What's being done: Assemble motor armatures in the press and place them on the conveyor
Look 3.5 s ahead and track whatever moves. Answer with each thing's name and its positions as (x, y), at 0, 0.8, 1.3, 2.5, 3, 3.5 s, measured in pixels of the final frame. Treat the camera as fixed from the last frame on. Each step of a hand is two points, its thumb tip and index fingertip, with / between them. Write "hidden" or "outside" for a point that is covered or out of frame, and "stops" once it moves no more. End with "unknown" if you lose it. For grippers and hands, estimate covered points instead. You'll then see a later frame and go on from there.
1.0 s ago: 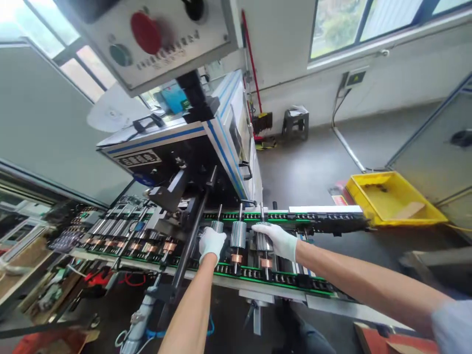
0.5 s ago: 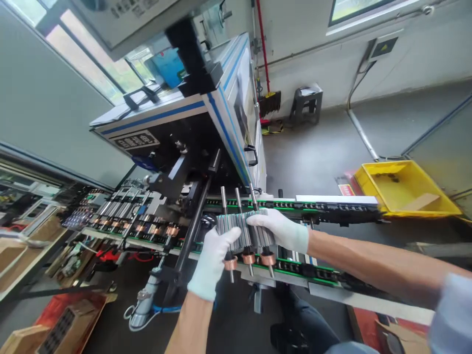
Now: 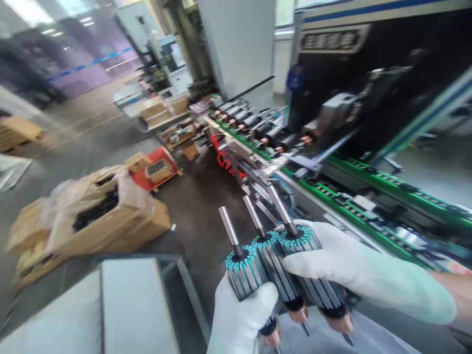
bunch of three motor armatures: (277, 267) outside outside hidden hidden hidden
left hand: (274, 285)/(262, 253) outside outside unknown
right hand: (286, 266)/(281, 295) outside outside outside (137, 164)/(138, 166) (167, 116)/(172, 117)

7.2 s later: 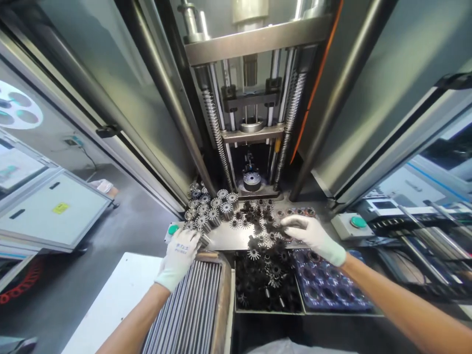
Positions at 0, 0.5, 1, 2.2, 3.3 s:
slotted steel rotor core: (193, 239) (200, 243) (228, 196) (251, 167) (251, 167)
left hand: (198, 244)/(200, 235) (196, 249)/(204, 240) (228, 199)/(227, 193) (218, 239)/(215, 240) (219, 239)/(216, 235)
right hand: (285, 228)/(279, 222) (267, 166)/(265, 159) (256, 159)/(253, 154) (264, 223)/(263, 224) (258, 160)/(254, 158)

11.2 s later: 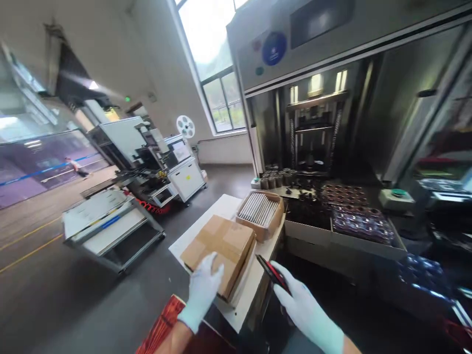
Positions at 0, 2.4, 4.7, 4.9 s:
right hand: (276, 286)/(270, 266) (347, 170)/(345, 171) (447, 189)/(461, 181) (377, 190)/(377, 184)

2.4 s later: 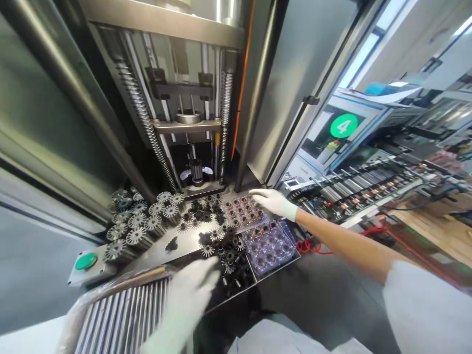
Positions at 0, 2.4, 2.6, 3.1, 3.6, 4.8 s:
slotted steel rotor core: hidden hidden hidden hidden (117, 245) (169, 182)
right hand: (255, 197)/(250, 193) (313, 194)/(313, 183) (283, 214)/(277, 201) (221, 217)/(221, 218) (225, 218)/(218, 217) (201, 155)/(196, 151)

